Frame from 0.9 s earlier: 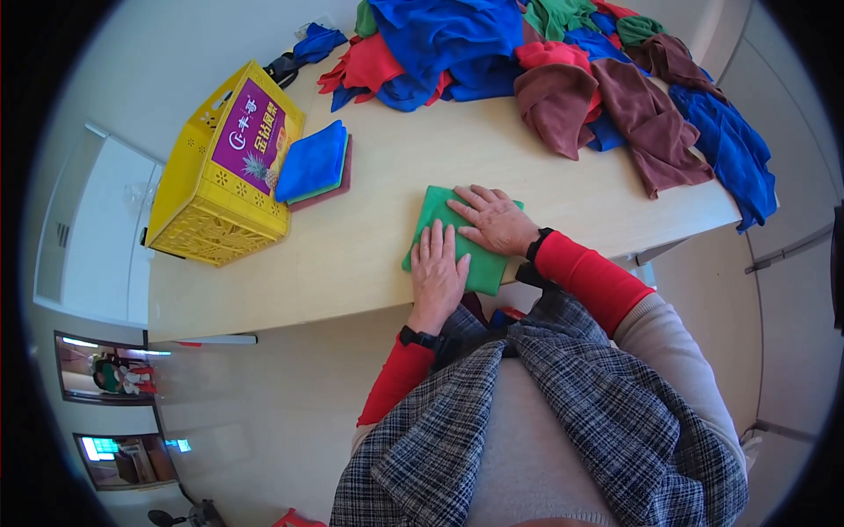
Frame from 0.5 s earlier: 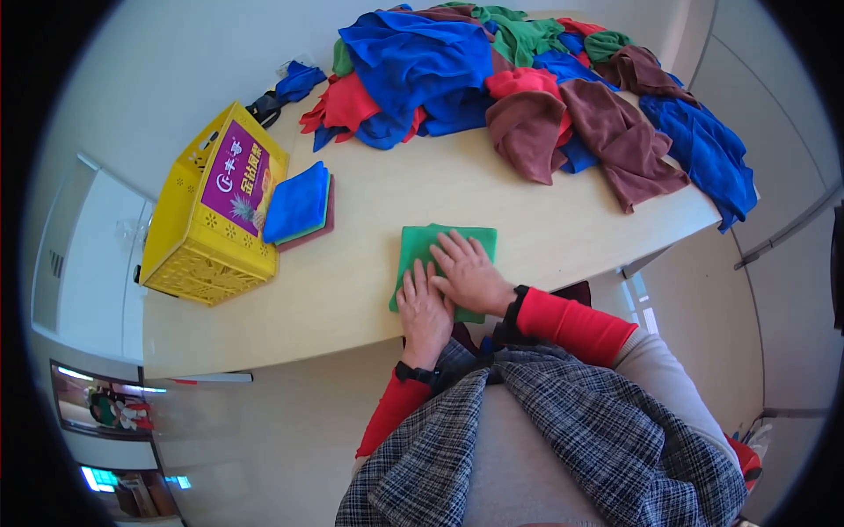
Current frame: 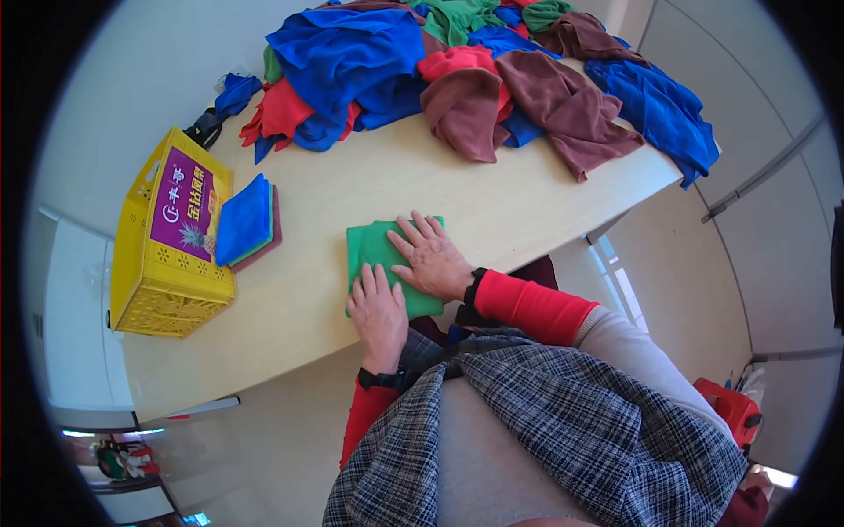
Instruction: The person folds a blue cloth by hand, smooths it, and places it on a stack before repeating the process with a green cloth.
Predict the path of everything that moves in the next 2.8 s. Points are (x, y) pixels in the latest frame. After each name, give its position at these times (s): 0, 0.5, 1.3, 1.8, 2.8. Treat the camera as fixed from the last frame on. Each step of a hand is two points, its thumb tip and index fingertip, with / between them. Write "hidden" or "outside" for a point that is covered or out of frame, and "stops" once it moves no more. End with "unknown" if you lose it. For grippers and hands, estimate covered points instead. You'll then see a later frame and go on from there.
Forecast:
left hand: (397, 285)/(375, 265) (408, 265)/(386, 236) (398, 261)/(378, 236) (388, 260)/(367, 236) (379, 251)/(359, 230)
right hand: (395, 267)/(393, 229) (400, 268)/(393, 232) (393, 281)/(392, 240) (408, 262)/(415, 221) (399, 283)/(396, 241)

